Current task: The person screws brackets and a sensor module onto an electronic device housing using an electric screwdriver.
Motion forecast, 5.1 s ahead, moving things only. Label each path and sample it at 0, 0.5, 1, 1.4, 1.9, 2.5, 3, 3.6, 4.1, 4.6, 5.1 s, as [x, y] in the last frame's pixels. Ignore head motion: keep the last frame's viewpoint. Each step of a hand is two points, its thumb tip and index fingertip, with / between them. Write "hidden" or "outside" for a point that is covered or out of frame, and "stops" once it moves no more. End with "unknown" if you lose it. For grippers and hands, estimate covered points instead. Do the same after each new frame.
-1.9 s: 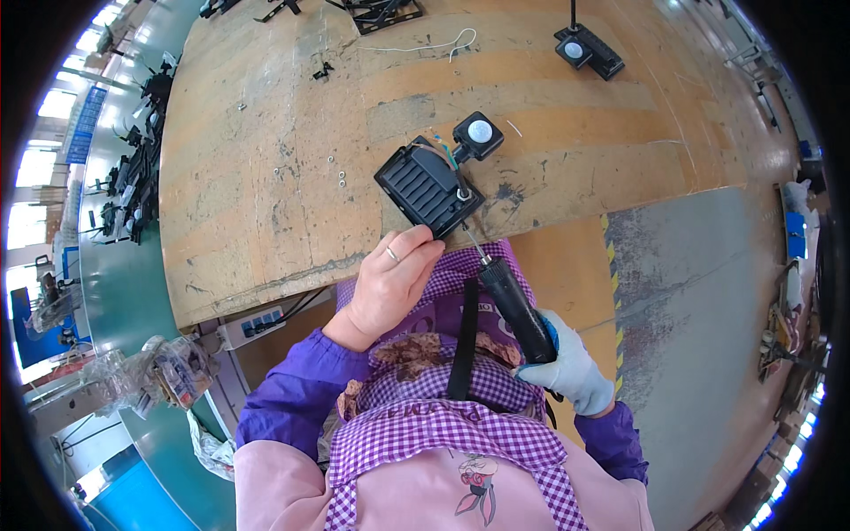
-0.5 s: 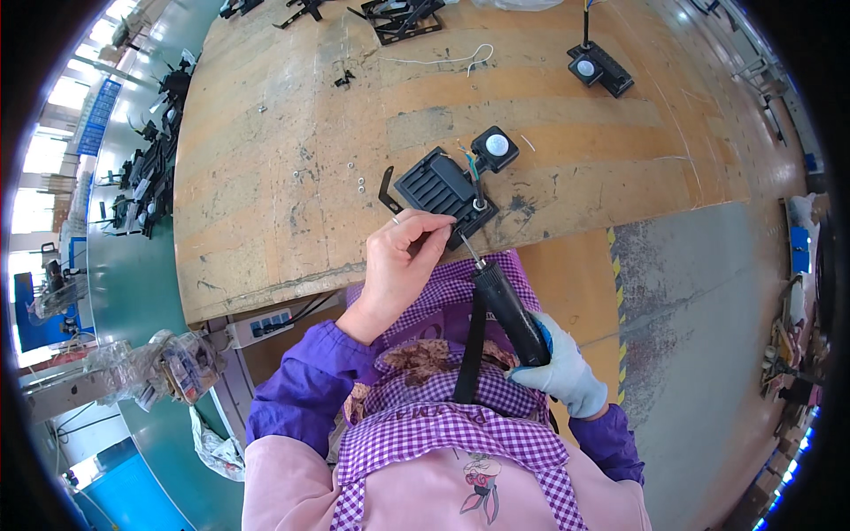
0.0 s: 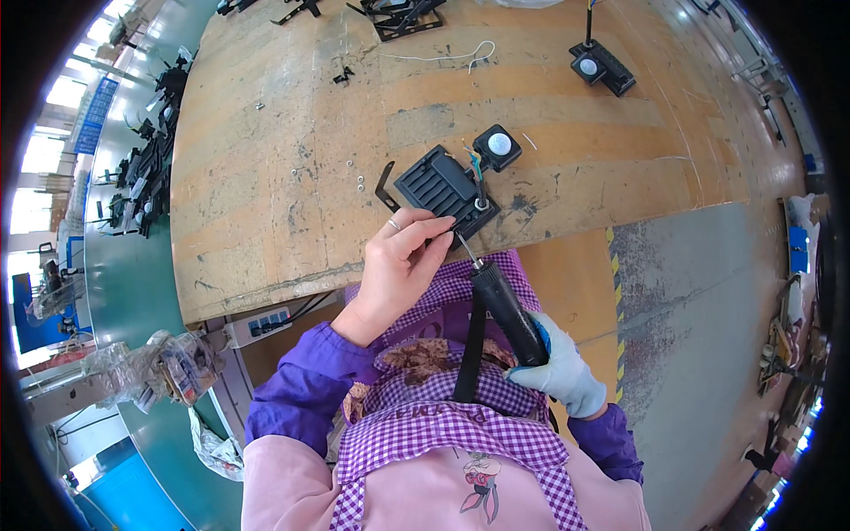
black electric screwdriver: [507, 312] [502, 307] [505, 310] [521, 314] stops
black U-shaped metal bracket: [392, 204] [391, 205] [396, 207] [418, 210] [413, 209] stops
left hand: [446, 241]/[450, 222] [444, 249]/[441, 218] [435, 244]/[441, 232] [464, 248]/[473, 237] [463, 245]/[472, 233] [460, 247]/[469, 229] [459, 247]/[468, 227] [457, 246]/[467, 232] [458, 247]/[469, 231] [462, 247]/[471, 230] [459, 240]/[464, 230]
right hand: [507, 380]/[515, 317] [502, 373]/[509, 308] [504, 377]/[512, 312] [523, 378]/[524, 327] [521, 376]/[523, 325] [520, 375]/[524, 322] [521, 376]/[525, 320] [521, 379]/[523, 327] [522, 379]/[523, 328] stops

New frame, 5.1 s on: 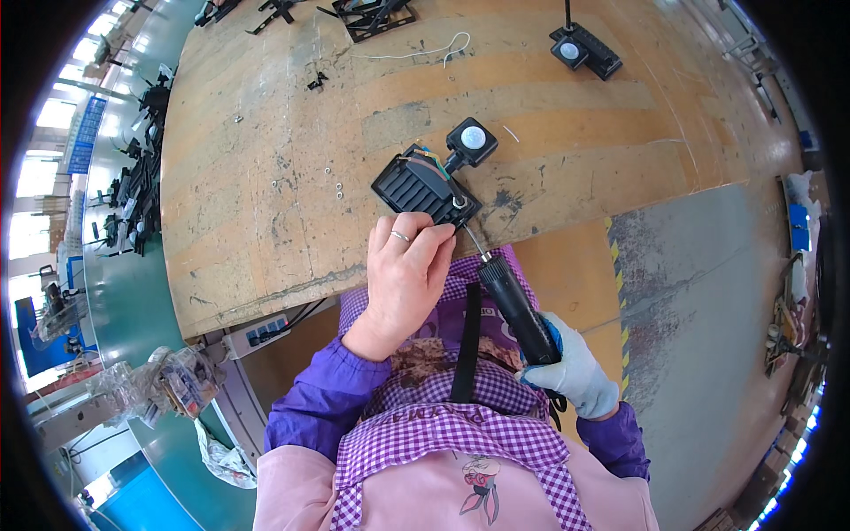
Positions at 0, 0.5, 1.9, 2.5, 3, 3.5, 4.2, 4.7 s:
left hand: [443, 241]/[447, 230] [450, 243]/[444, 186] [447, 238]/[452, 184] [446, 239]/[455, 184] [445, 238]/[453, 185] [447, 239]/[454, 186] [495, 306]/[493, 277] [501, 295]/[502, 293]
right hand: [523, 380]/[520, 322] [524, 378]/[521, 318] [550, 369]/[535, 335] [527, 378]/[526, 338] [530, 380]/[520, 341] [524, 373]/[515, 339] [545, 364]/[510, 339] [514, 392]/[511, 338]

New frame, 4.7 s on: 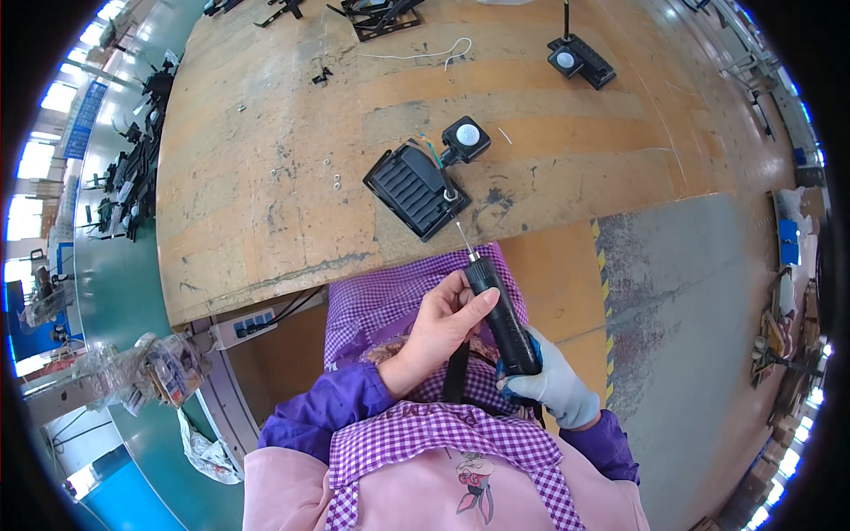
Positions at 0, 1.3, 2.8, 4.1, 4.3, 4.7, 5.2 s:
black electric screwdriver: [501, 315] [663, 313] [632, 278] [509, 310] stops
left hand: [492, 290]/[492, 289] [585, 383]/[593, 323] [579, 373]/[576, 321] [441, 231]/[434, 203] [441, 230]/[432, 201] [442, 233]/[447, 180] [448, 232]/[451, 182]
right hand: [502, 388]/[500, 335] [669, 333]/[644, 295] [650, 291]/[615, 253] [534, 378]/[504, 319] [536, 378]/[504, 318] [540, 375]/[507, 317] [541, 371]/[504, 331]

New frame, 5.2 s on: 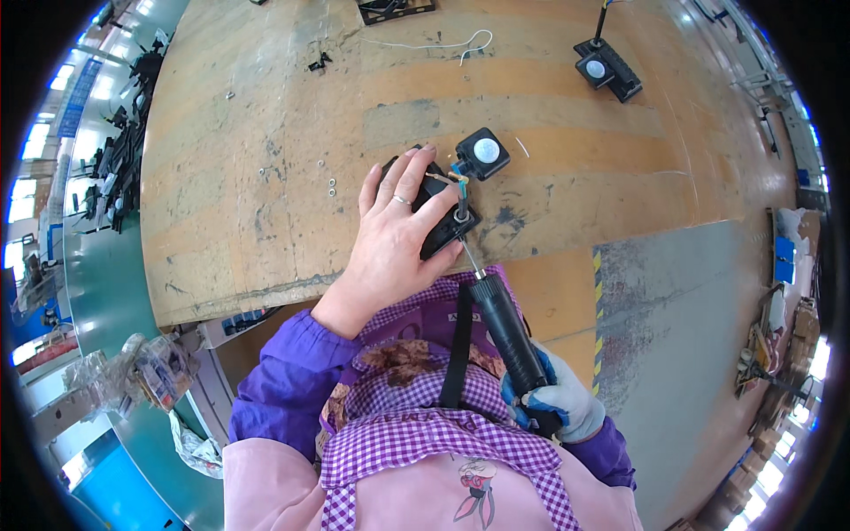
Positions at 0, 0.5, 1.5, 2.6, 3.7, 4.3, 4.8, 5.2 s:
black electric screwdriver: [509, 335] [510, 328] [520, 327] [518, 322] [531, 327] [533, 326] [532, 325] [522, 318]
left hand: [449, 246]/[457, 194] [448, 247]/[457, 190] [447, 245]/[456, 193] [451, 260]/[456, 207] [519, 291]/[519, 302] stops
right hand: [537, 400]/[501, 351] [517, 394]/[514, 325] [536, 397]/[518, 339] [533, 390]/[514, 346] [573, 405]/[556, 373] [575, 402]/[558, 368] [579, 397]/[559, 365] [546, 386]/[527, 318]

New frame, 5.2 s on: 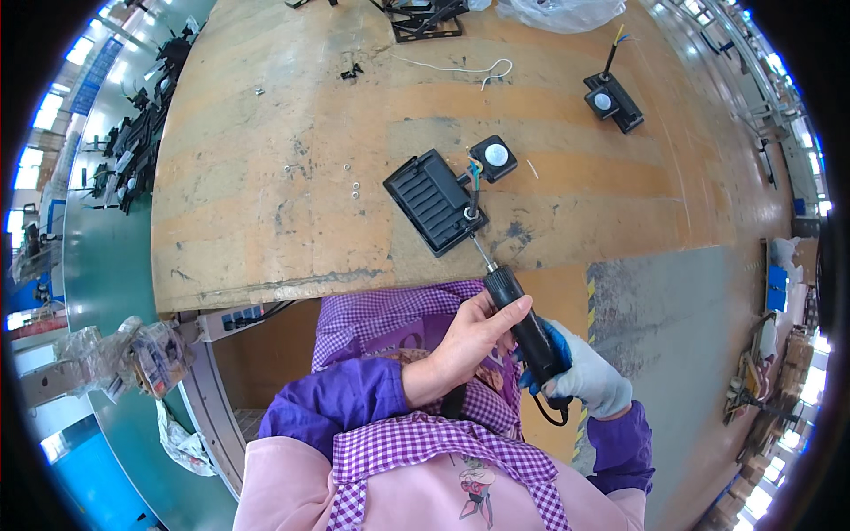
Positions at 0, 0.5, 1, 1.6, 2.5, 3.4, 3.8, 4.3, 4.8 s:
left hand: [523, 300]/[523, 310] [491, 335]/[486, 294] [457, 215]/[467, 165] [445, 212]/[466, 187] [450, 212]/[462, 193] [448, 208]/[461, 189] [451, 206]/[462, 189] [446, 217]/[460, 186] [461, 238]/[465, 167]
right hand: [547, 390]/[528, 330] [547, 391]/[527, 351] [545, 394]/[521, 352] [562, 384]/[528, 351] [550, 385]/[524, 358] [514, 395]/[511, 354] [514, 406]/[513, 364] [515, 398]/[509, 360] [521, 392]/[516, 354]

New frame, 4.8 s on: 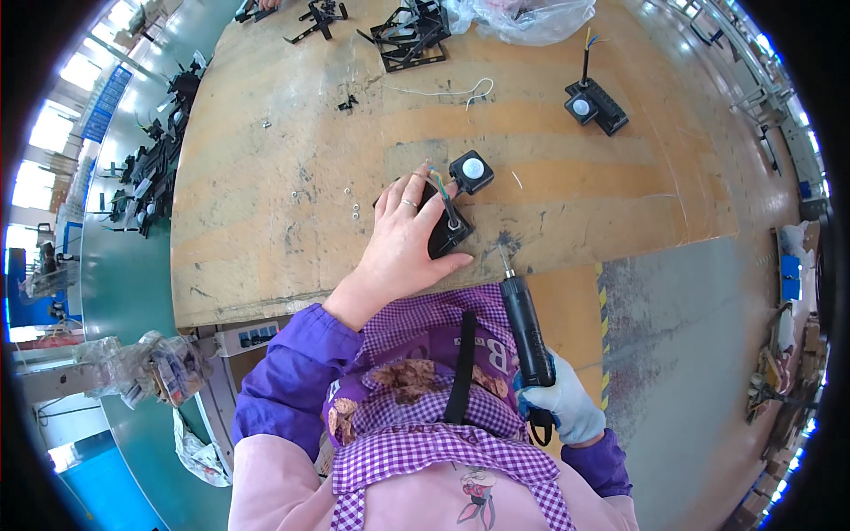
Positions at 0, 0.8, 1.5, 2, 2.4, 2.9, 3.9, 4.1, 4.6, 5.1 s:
black electric screwdriver: [526, 333] [620, 333] [588, 280] [532, 248] [521, 245] [530, 251] [571, 278] [598, 268] [655, 234] [570, 210]
black floodlight housing with sensor: [432, 218] [633, 167] [640, 165] stops
black sensor floodlight with tag: hidden hidden [147, 204] [165, 188] [156, 192] [412, 164] [425, 185] [438, 170] [446, 172] [427, 192]
left hand: [455, 251]/[451, 184] [624, 210]/[645, 172] [540, 113]/[542, 103] [179, 194]/[175, 188] [153, 205]/[145, 198] [357, 202]/[358, 172] [447, 154]/[481, 140] [422, 140]/[444, 123] [429, 220]/[452, 165] [435, 232]/[441, 175]
right hand: [521, 395]/[515, 359] [600, 370]/[599, 347] [578, 320]/[577, 291] [525, 282]/[521, 259] [510, 290]/[504, 261] [520, 295]/[512, 267] [558, 316]/[550, 292] [596, 297]/[576, 283] [657, 250]/[635, 243] [575, 240]/[558, 223]

